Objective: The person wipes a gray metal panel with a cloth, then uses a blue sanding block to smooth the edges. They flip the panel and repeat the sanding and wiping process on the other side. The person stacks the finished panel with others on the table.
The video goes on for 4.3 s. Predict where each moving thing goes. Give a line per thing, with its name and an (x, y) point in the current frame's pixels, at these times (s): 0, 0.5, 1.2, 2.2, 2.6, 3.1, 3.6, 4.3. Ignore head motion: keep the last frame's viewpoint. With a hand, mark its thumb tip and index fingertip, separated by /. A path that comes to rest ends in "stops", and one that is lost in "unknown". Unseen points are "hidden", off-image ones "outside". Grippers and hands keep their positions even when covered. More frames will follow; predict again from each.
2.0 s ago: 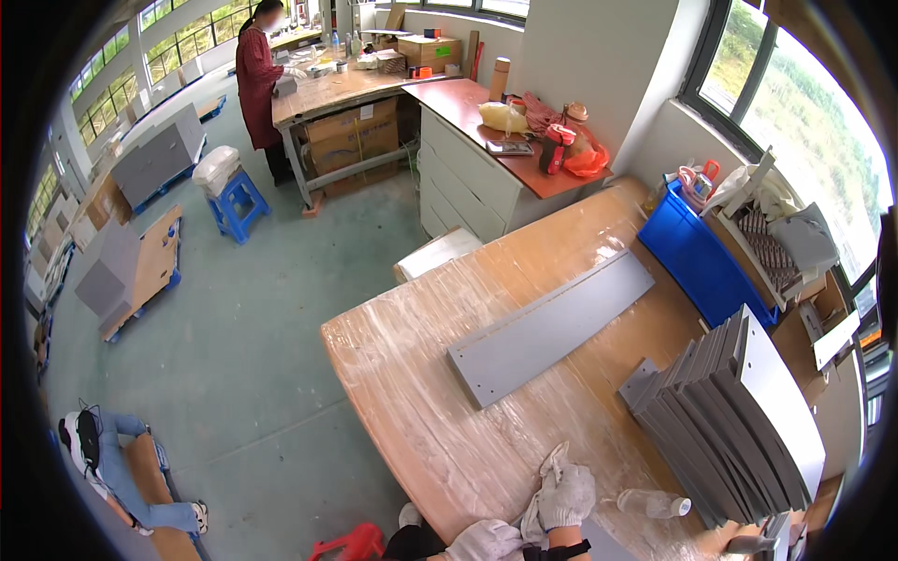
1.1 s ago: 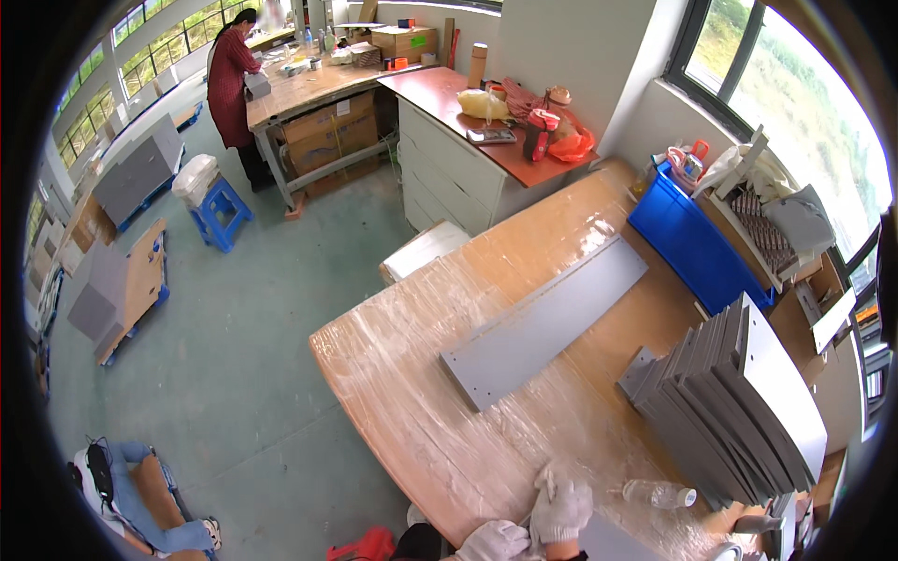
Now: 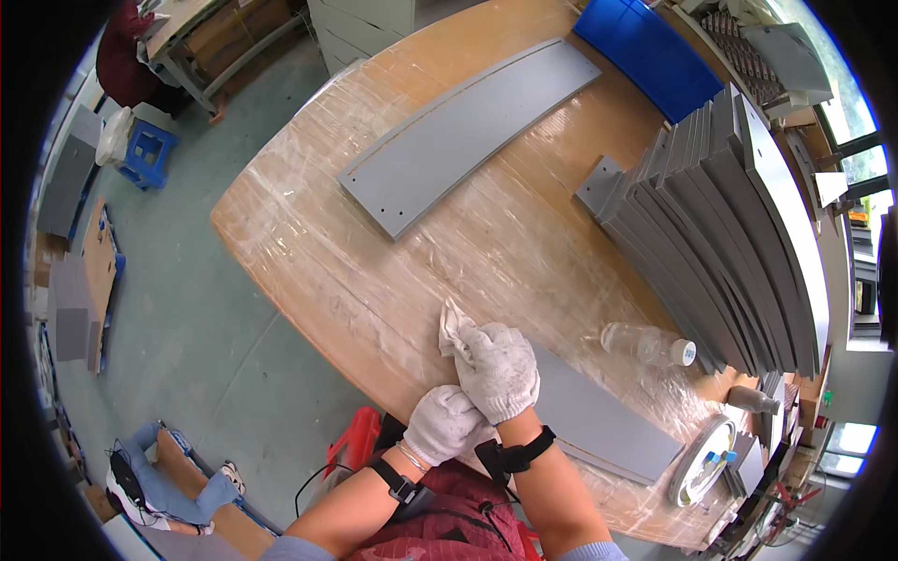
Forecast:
white wiping cloth: (455, 331) (459, 360) (657, 512) (682, 501) stops
blue sanding block: (711, 457) (711, 457) (711, 457) (719, 469) (704, 471) (719, 480) (669, 472) (666, 490)
left hand: (477, 421)/(483, 415) (455, 416)/(453, 412) (410, 357)/(404, 356) (438, 349)/(403, 313) (430, 345)/(398, 309) (433, 349)/(399, 311) (444, 338)/(408, 313) (439, 323)/(427, 320)
right hand: (473, 354)/(476, 339) (457, 379)/(461, 367) (667, 497)/(671, 499) (713, 469)/(721, 467) (696, 473)/(708, 468) (713, 482)/(717, 477) (667, 479)/(664, 471) (652, 495)/(666, 488)

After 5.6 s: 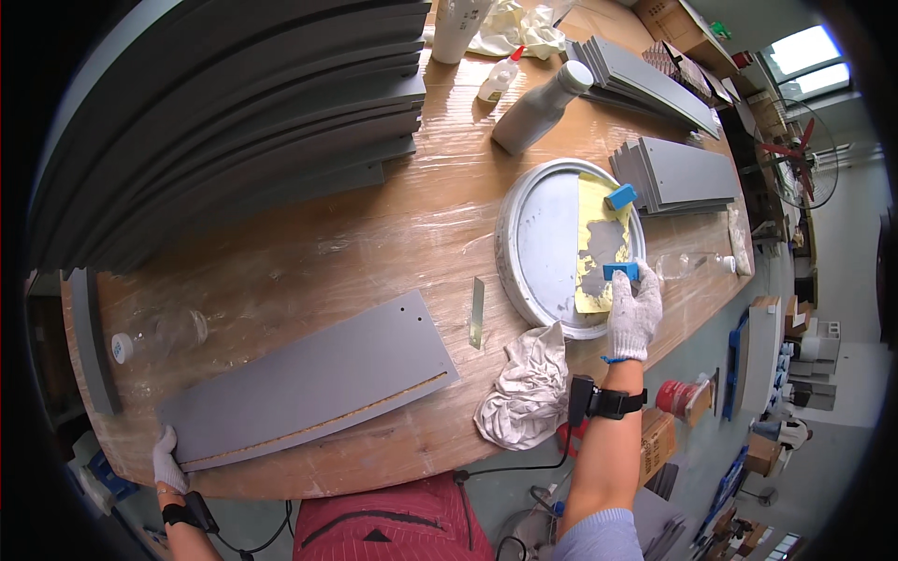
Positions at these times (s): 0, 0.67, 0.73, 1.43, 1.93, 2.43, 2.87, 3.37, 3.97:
long gray panel: (309, 386) (311, 388) (312, 387) (318, 391) (317, 393) (320, 403) (321, 408) (313, 406) (285, 414)
blue sanding block: (620, 272) (617, 261) (611, 271) (476, 381) (491, 373) (449, 300) (491, 269) (436, 288) (376, 326)
left hand: (168, 426)/(177, 419) (166, 428)/(177, 423) (166, 427)/(176, 423) (166, 428)/(179, 424) (168, 430)/(178, 425) (170, 432)/(178, 428) (175, 446)/(175, 438) (180, 453)/(173, 433) (187, 451)/(178, 431)
right hand: (617, 276)/(633, 263) (609, 270)/(630, 252) (605, 281)/(625, 259) (484, 394)/(482, 365) (497, 384)/(505, 354) (449, 307)/(461, 279) (488, 279)/(500, 246) (435, 297)/(444, 265) (377, 339)/(378, 302)

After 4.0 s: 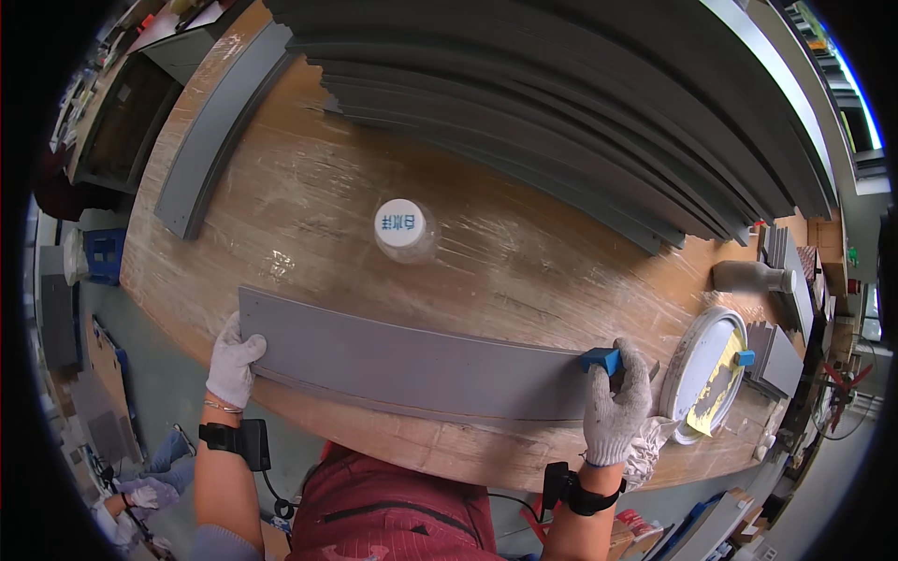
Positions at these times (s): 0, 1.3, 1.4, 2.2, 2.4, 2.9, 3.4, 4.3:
long gray panel: (414, 369) (350, 354) (362, 354) (318, 373) (265, 383) (241, 384) (296, 381) (334, 428)
blue sanding block: (602, 360) (341, 299) (371, 306) (364, 339) (238, 292) (210, 296) (248, 469) (235, 526)
left hand: (263, 336)/(260, 307) (300, 343)/(298, 327) (296, 342)/(296, 326) (186, 331)/(272, 315) (167, 340)/(273, 336) (169, 318)/(280, 333) (221, 356)/(288, 343) (261, 406)/(304, 388)
right hand: (594, 370)/(617, 344) (342, 314)/(349, 276) (367, 319)/(376, 281) (355, 366)/(379, 296) (246, 319)/(232, 250) (219, 331)/(202, 268) (259, 482)/(230, 446) (254, 506)/(198, 519)

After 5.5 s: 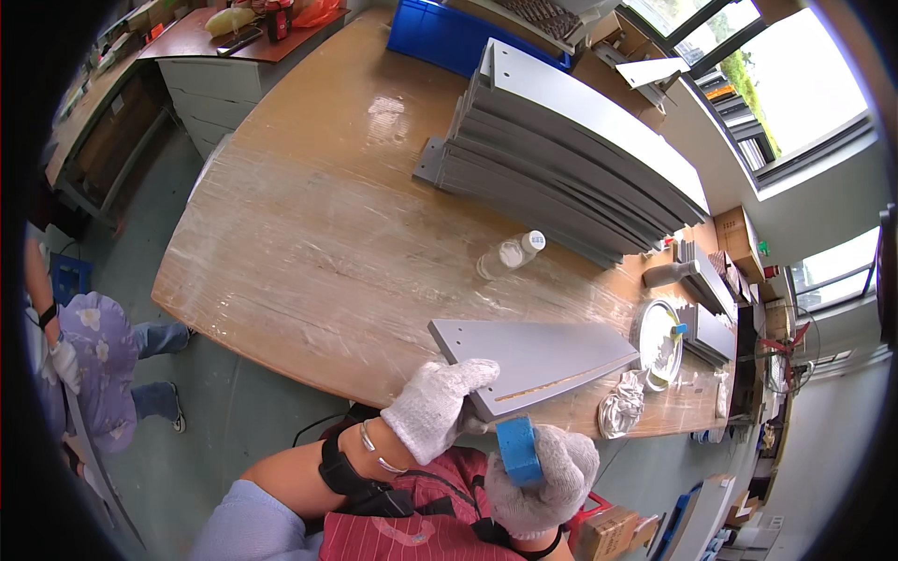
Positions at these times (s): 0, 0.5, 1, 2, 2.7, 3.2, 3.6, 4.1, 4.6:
long gray panel: (540, 360) (540, 352) (542, 350) (514, 354) (497, 356) (507, 356) (534, 331) (534, 355) (579, 358)
blue sanding block: (519, 450) (504, 413) (508, 410) (572, 381) (638, 368) (569, 385) (631, 401) (585, 401) (468, 339)
left hand: (485, 369)/(498, 370) (449, 353)/(461, 355) (440, 352)/(450, 345) (384, 338)/(394, 337) (356, 332)/(365, 327) (381, 346)/(386, 322) (418, 374)/(418, 312) (439, 354)/(432, 287) (454, 371)/(464, 329)
right hand: (497, 450)/(542, 436) (483, 427)/(522, 399) (492, 426)/(529, 389) (558, 386)/(589, 367) (634, 368)/(647, 367) (555, 392)/(582, 371) (623, 406)/(643, 389) (584, 412)/(597, 374) (468, 356)/(469, 307)

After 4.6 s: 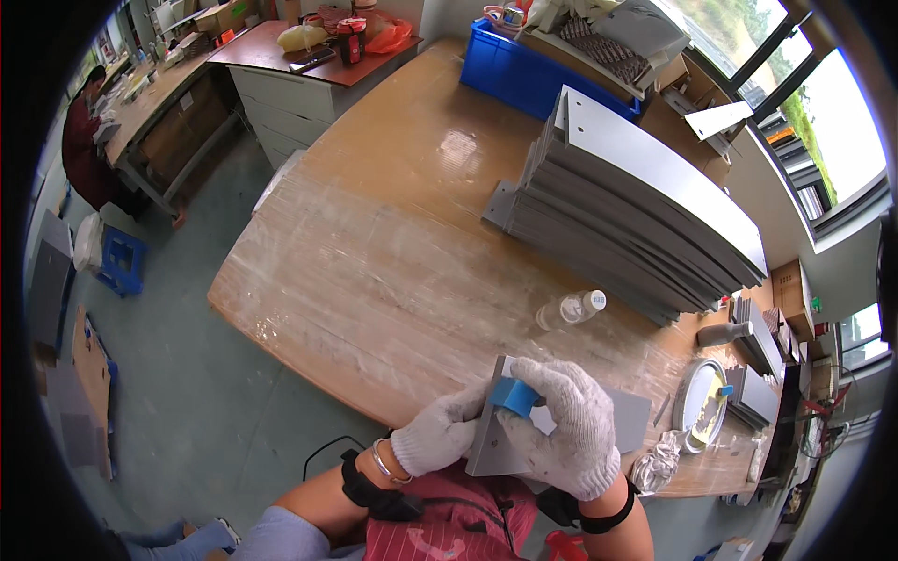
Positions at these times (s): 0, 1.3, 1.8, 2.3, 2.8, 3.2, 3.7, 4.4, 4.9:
long gray panel: (617, 421) (526, 423) (599, 422) (529, 416) (519, 418) (507, 411) (501, 415) (504, 410) (518, 407)
blue sanding block: (514, 397) (545, 372) (521, 380) (580, 391) (653, 403) (663, 412) (647, 398) (635, 451) (617, 445)
left hand: (495, 420)/(511, 380) (506, 424)/(511, 385) (489, 421)/(492, 380) (440, 410)/(438, 372) (406, 387)/(403, 348) (398, 349)/(397, 341) (396, 349)/(392, 352) (399, 344)/(392, 352) (400, 349)/(400, 354)
right hand: (512, 411)/(519, 368) (534, 387)/(560, 345) (519, 394)/(548, 358) (569, 398)/(597, 374) (650, 404)/(663, 396) (664, 412)/(666, 408) (649, 401)/(648, 397) (627, 451)/(646, 446) (609, 446)/(629, 440)

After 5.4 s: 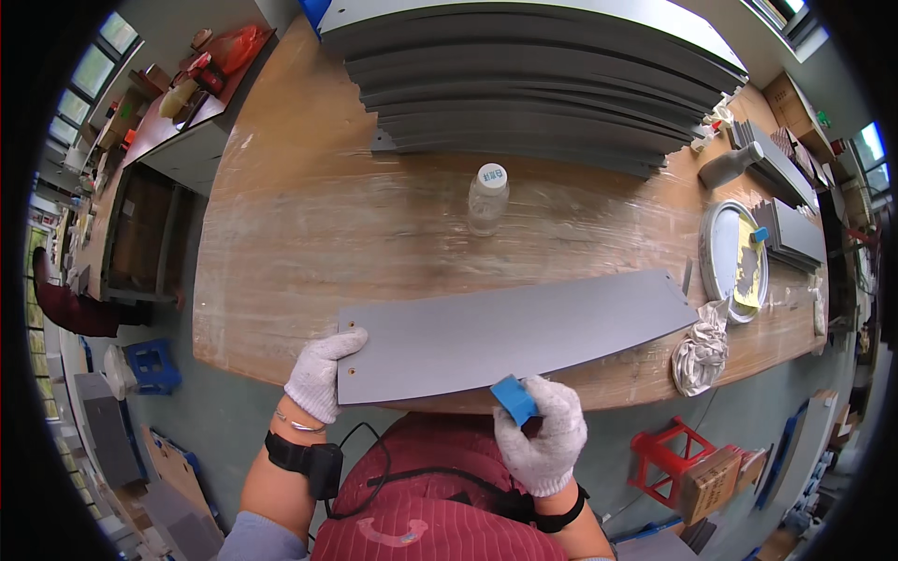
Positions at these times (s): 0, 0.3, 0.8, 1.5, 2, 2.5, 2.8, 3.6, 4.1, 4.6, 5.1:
long gray panel: (512, 334) (503, 345) (488, 348) (504, 352) (503, 352) (541, 329) (534, 329) (528, 337) (518, 337) (507, 322) (487, 349)
white wiping cloth: (700, 351) (700, 351) (700, 351) (700, 351) (700, 351) (700, 351) (700, 351) (706, 339) (571, 327) (668, 261) (711, 268)
blue sanding block: (515, 400) (515, 404) (465, 426) (442, 459) (476, 424) (713, 335) (740, 296) (738, 281) (738, 281) (738, 281) hidden
left hand: (357, 335)/(375, 327) (372, 344)/(394, 330) (379, 346)/(411, 339) (416, 350)/(445, 344) (387, 356)/(420, 349) (344, 346)/(369, 338) (333, 337)/(353, 331) (347, 366)/(353, 369) (353, 371)/(360, 376) (348, 358)/(345, 336) (321, 381)/(326, 359)
right hand: (513, 403)/(541, 377) (495, 415)/(522, 389) (431, 444)/(436, 417) (410, 481)/(364, 473) (450, 435)/(461, 414) (714, 333)/(735, 318) (738, 295)/(753, 284) (695, 349)/(713, 327) (573, 343)/(568, 331) (671, 277)/(670, 258) (706, 261)/(704, 243)

